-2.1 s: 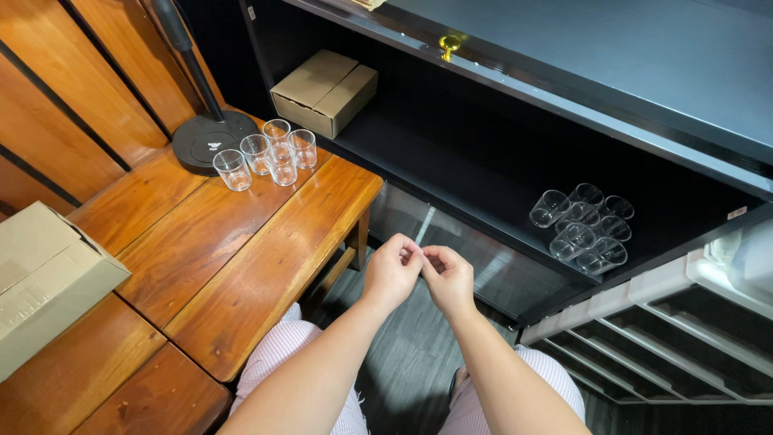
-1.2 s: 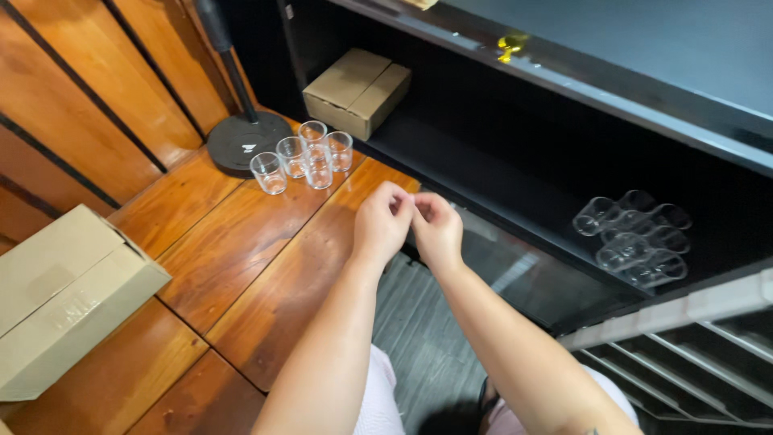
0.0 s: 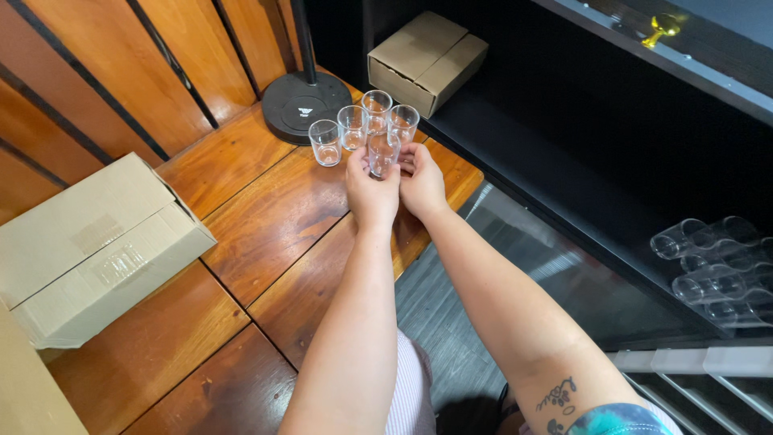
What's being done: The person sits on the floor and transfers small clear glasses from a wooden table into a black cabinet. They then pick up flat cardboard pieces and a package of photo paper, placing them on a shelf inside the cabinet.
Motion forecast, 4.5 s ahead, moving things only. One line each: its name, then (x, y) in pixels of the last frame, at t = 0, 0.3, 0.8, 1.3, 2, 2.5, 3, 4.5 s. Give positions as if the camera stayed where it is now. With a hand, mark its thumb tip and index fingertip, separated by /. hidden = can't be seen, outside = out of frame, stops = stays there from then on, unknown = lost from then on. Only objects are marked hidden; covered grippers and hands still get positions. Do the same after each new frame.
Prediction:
small clear glass: (383, 155) (408, 162) (550, 213) (649, 262) (695, 265) (701, 264) (714, 255) (712, 245)
left hand: (397, 169)/(362, 149) (422, 173)/(394, 153) (560, 232)/(538, 203) (654, 281)/(638, 243) (691, 282)/(681, 245) (696, 282)/(686, 246) (700, 270)/(690, 240) (697, 263)/(682, 239)
right hand: (389, 171)/(402, 147) (410, 175)/(424, 154) (538, 228)/(569, 210) (624, 273)/(661, 263) (654, 278)/(692, 273) (662, 287)/(699, 275) (686, 288)/(706, 270) (673, 280)/(698, 260)

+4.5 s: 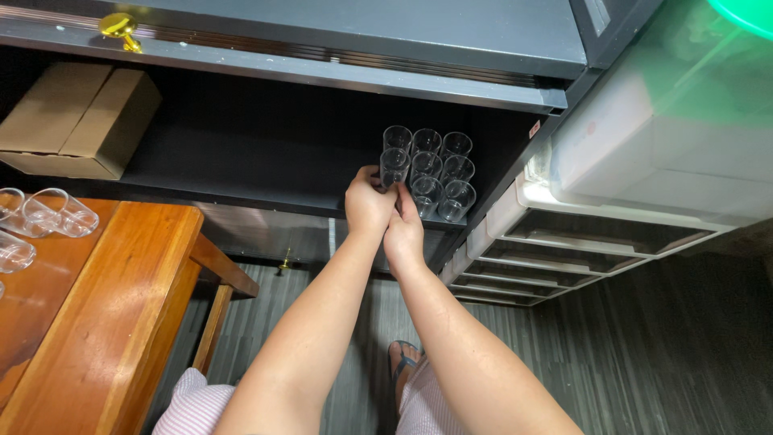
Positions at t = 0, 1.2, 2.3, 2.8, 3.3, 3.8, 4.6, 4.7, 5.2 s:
left hand: (396, 187)/(381, 172) (234, 281)/(229, 273) (224, 271)/(232, 266) (227, 276)/(230, 275) (224, 275)/(232, 275) (218, 273)/(230, 286) (49, 246)/(49, 246) (48, 250)/(38, 252) (75, 239)/(24, 229)
right hand: (389, 211)/(400, 183) (231, 278)/(229, 273) (234, 262)/(228, 273) (233, 265)/(228, 276) (237, 265)/(234, 284) (239, 265)/(241, 288) (160, 260)/(161, 269) (135, 254)/(138, 255) (97, 233)/(101, 196)

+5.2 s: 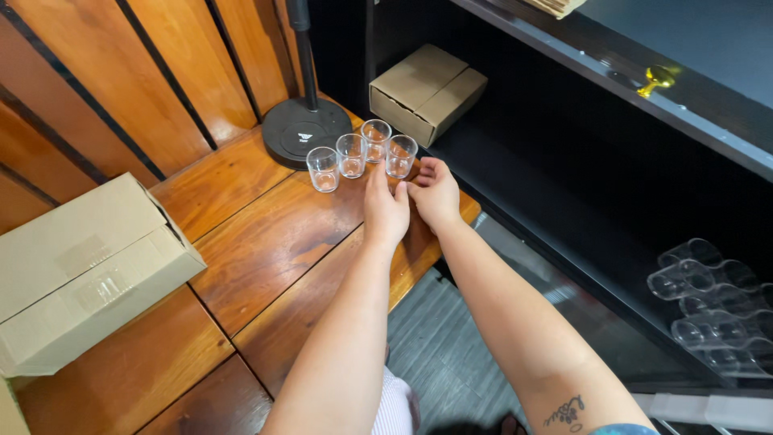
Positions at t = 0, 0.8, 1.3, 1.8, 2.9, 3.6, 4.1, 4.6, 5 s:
small clear glass: (400, 156) (411, 166) (518, 211) (651, 302) (683, 314) (696, 314) stops
left hand: (401, 184)/(381, 160) (421, 182)/(398, 162) (530, 242)/(506, 205) (667, 343)/(642, 295) (708, 352)/(677, 308) (701, 354)/(681, 315) (702, 358)/(682, 316) (687, 360)/(676, 330) (686, 362)/(676, 331)
right hand: (405, 185)/(423, 160) (401, 180)/(424, 160) (502, 226)/(536, 211) (628, 313)/(670, 308) (661, 323)/(678, 331) (681, 343)/(700, 355) (691, 347)/(715, 358) (689, 363)/(703, 358) (669, 356)/(672, 350)

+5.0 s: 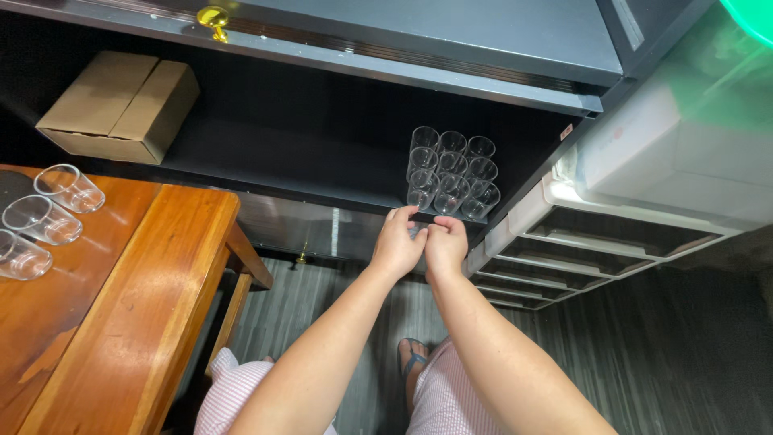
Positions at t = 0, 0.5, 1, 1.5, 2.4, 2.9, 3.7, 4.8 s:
left hand: (425, 230)/(416, 210) (382, 247)/(382, 224) (299, 289)/(289, 259) (277, 277)/(280, 272) (292, 259)/(293, 260) (296, 260)/(294, 266) (293, 259)/(291, 267) (33, 273)/(44, 277)
right hand: (435, 229)/(437, 222) (380, 230)/(381, 222) (290, 262)/(292, 251) (284, 274)/(281, 268) (291, 253)/(282, 262) (294, 255)/(287, 266) (295, 256)/(292, 271) (111, 280)/(116, 280)

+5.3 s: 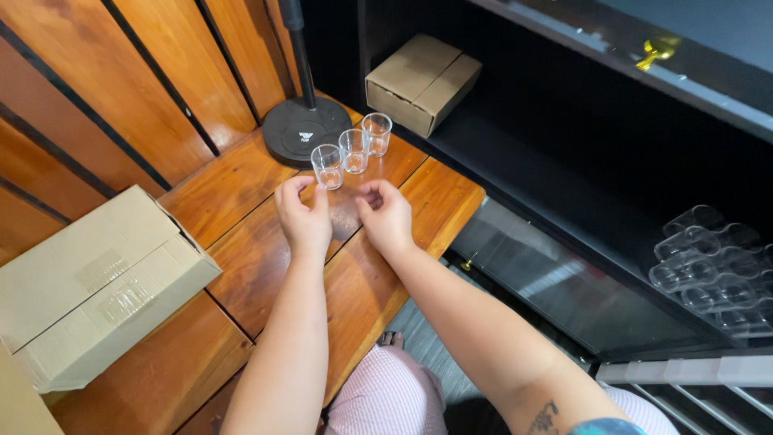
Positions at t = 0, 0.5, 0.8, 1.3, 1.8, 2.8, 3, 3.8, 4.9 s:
small clear glass: (327, 167) (325, 167) (327, 176) (329, 181) (333, 183) (603, 235) (623, 242) (650, 249) (667, 233)
left hand: (322, 186)/(311, 181) (330, 191)/(305, 164) (338, 194)/(313, 171) (340, 199)/(313, 180) (344, 200)/(316, 183) (613, 260)/(595, 231) (631, 267)/(615, 236) (658, 268)/(636, 240) (647, 250)/(650, 235)
right hand: (359, 201)/(362, 191) (331, 197)/(341, 169) (333, 197)/(342, 175) (335, 200)/(344, 175) (339, 203)/(348, 179) (591, 257)/(623, 240) (614, 263)/(641, 248) (628, 275)/(657, 264) (629, 259)/(657, 240)

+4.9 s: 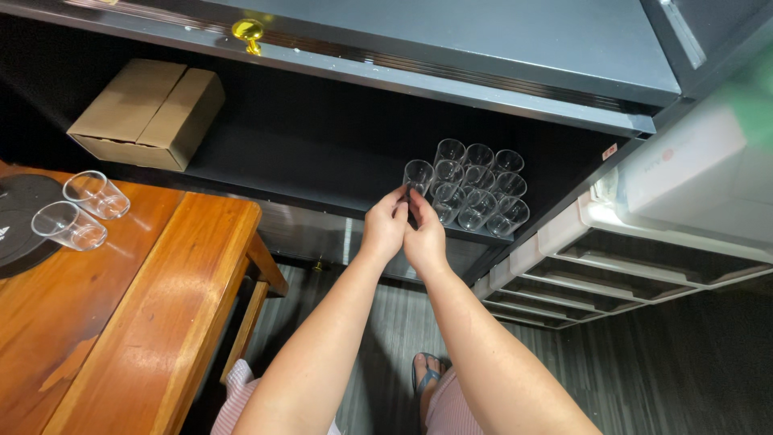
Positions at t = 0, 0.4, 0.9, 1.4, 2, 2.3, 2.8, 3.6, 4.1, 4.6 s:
left hand: (404, 203)/(405, 186) (400, 204)/(408, 186) (395, 206)/(400, 189) (353, 229)/(354, 205) (291, 278)/(278, 253) (297, 263)/(287, 250) (305, 263)/(297, 256) (302, 265)/(300, 264) stops
right hand: (399, 215)/(414, 188) (395, 216)/(415, 187) (388, 218)/(403, 192) (346, 237)/(359, 203) (288, 276)/(281, 254) (291, 263)/(288, 246) (299, 261)/(296, 254) (291, 270)/(285, 268) stops

